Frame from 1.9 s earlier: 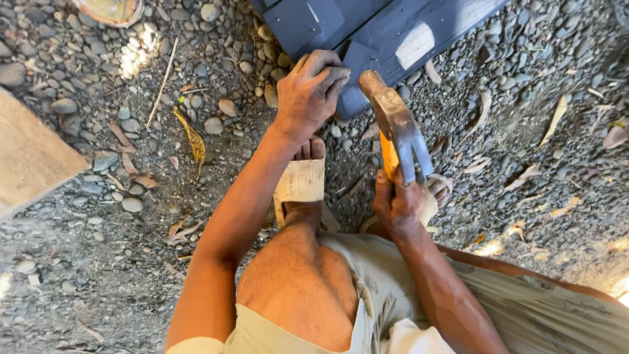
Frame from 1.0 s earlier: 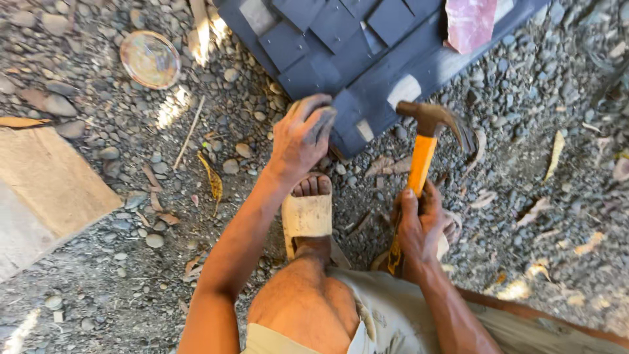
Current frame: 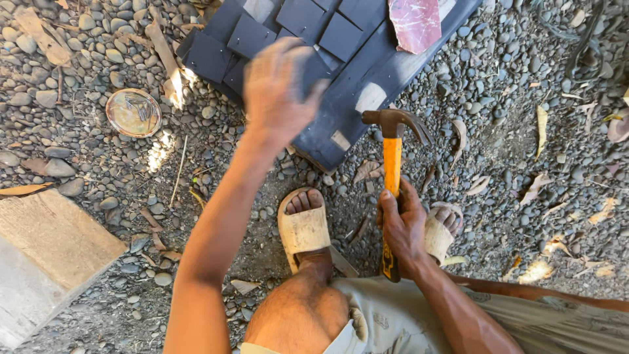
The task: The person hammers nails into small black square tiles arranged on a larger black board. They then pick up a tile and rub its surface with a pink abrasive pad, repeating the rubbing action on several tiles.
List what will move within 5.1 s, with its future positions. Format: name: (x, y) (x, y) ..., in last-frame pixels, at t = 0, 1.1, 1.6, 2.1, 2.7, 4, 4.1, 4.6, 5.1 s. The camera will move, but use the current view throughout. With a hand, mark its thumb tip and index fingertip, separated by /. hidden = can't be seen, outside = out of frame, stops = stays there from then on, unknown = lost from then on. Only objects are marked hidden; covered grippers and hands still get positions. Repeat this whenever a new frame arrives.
claw hammer with orange handle: (392, 160) (392, 152) (374, 155) (380, 157) (377, 160) (381, 164) (380, 163) (378, 168) (382, 169)
small black square tile: (313, 73) (322, 112) (311, 155) (311, 155) (311, 155) (311, 155) (311, 155) (311, 155) (309, 137)
left hand: (322, 80)/(306, 45) (330, 131)/(332, 108) (263, 177)/(252, 166) (95, 119)/(87, 120) (96, 120)/(80, 125) (106, 125)/(101, 116) (99, 125)/(96, 112) (295, 182)/(291, 174) (317, 166)/(332, 158)
right hand: (385, 192)/(392, 174) (383, 188)/(391, 171) (369, 189)/(373, 174) (373, 191)/(374, 186) (371, 194)/(378, 175) (374, 199)/(385, 179) (374, 201)/(386, 181) (370, 201)/(381, 182) (375, 202)/(380, 183)

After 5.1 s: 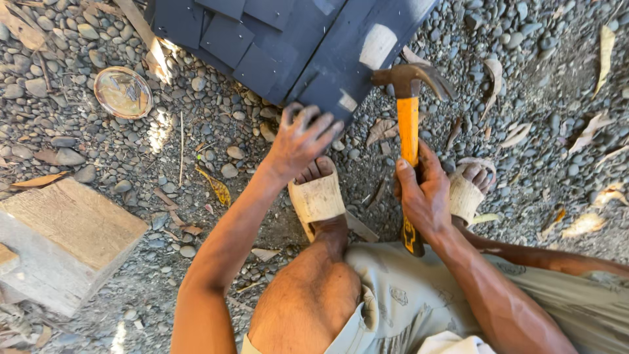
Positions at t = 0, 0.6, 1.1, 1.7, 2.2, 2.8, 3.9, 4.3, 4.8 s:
claw hammer with orange handle: (408, 124) (404, 124) (400, 124) (404, 127) (404, 128) (405, 126) (379, 129) (374, 137) (406, 124)
small black square tile: (320, 94) (335, 67) (335, 67) (339, 71) (338, 75) (336, 75) (333, 82) (330, 93) (337, 79)
left hand: (331, 127)/(347, 116) (339, 81)/(324, 76) (341, 90)/(344, 75) (348, 72)/(351, 64) (350, 71)/(354, 64) (349, 71)/(349, 65) (340, 84)/(335, 62) (337, 82)/(329, 61) (336, 89)/(329, 65)
right hand: (400, 163)/(407, 140) (398, 162)/(411, 138) (395, 164)/(409, 141) (398, 165)/(412, 143) (398, 166)/(412, 144) (399, 166)/(414, 143) (384, 164)/(398, 134) (382, 169)/(394, 140) (395, 166)/(416, 138)

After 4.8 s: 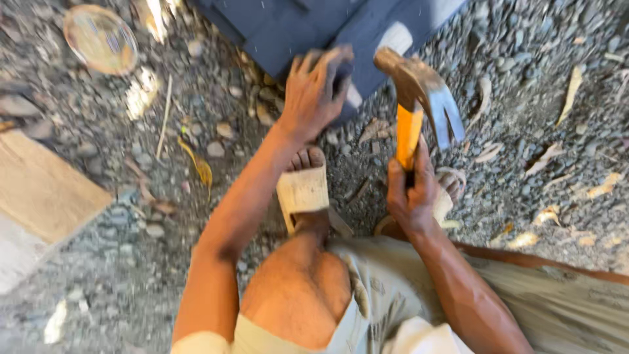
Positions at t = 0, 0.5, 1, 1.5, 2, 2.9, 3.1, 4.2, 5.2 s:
claw hammer with orange handle: (409, 128) (401, 121) (393, 115) (395, 119) (401, 115) stops
small black square tile: (341, 77) (326, 74) (326, 74) (326, 74) (326, 74) (326, 74) (326, 74) (325, 72) (328, 70)
left hand: (346, 85)/(345, 60) (102, 99)/(93, 98) (70, 55)/(57, 59) (75, 63)/(62, 69) (179, 112)/(172, 105) (314, 117)/(312, 101) (308, 96)/(307, 87) (311, 76)/(313, 69) (320, 74)/(317, 69)
right hand: (394, 167)/(418, 142) (388, 158)/(390, 145) (379, 156)/(381, 140) (383, 155)/(389, 135) (388, 155)/(400, 130) (393, 157)/(409, 131) (393, 156)/(412, 130) (392, 161)/(410, 135) (392, 162)/(410, 135)

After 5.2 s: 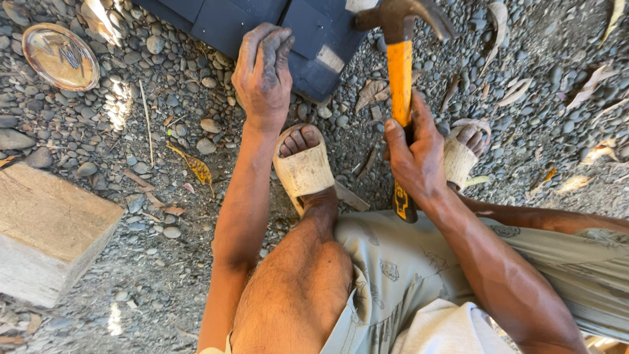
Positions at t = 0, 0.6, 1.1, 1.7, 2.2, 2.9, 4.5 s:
claw hammer with orange handle: (399, 71) (363, 100) (360, 98) (342, 93) (347, 95) (355, 92) (401, 57)
small black square tile: (308, 29) (313, 33) (314, 40) (307, 33) (314, 42) (318, 45) hidden
left hand: (292, 37)/(285, 32) (288, 35)/(280, 28) (288, 36)/(279, 29) (285, 38)/(277, 31) (287, 40)/(279, 36) (289, 41)/(282, 36) outside
right hand: (390, 125)/(408, 90) (367, 141)/(384, 105) (364, 139)/(380, 101) (353, 131)/(361, 97) (358, 133)/(368, 100) (362, 126)/(373, 93) (387, 111)/(418, 62)

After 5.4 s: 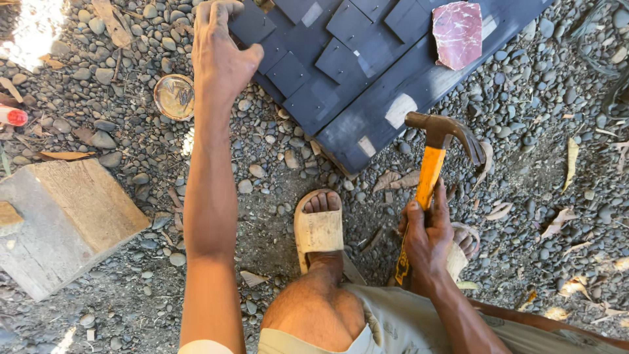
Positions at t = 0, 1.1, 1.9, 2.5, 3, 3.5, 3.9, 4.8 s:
small black square tile: (407, 20) (407, 20) (407, 20) (407, 20) (407, 20) (407, 20) (407, 20) outside
small black square tile: (251, 25) (278, 28) hidden hidden hidden hidden hidden hidden
small black square tile: (349, 25) (349, 25) (349, 25) outside outside outside outside outside
left hand: (257, 49)/(239, 9) (349, 85)/(334, 36) (330, 52)/outside unknown

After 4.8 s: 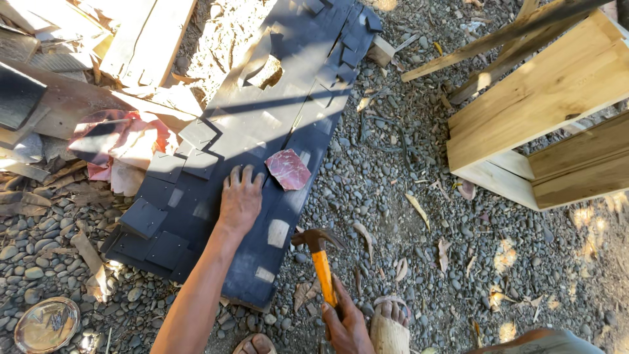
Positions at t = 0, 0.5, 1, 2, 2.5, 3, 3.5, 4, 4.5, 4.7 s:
claw hammer with orange handle: (321, 271) (312, 286) (299, 288) (334, 285) (316, 285) (309, 292) (328, 298) (316, 293) stops
small black square tile: (248, 177) (253, 288) (265, 283) stops
left hand: (257, 194)/(258, 177) (270, 299)/(256, 276) outside (138, 301)/(136, 309) unknown
right hand: (325, 308)/(334, 281) (316, 320)/(315, 301) (306, 321)/(304, 300) (338, 319)/(345, 299) (321, 319)/(326, 292) (308, 327)/(316, 310) (318, 339)/(323, 319) (312, 333)/(314, 318) stops

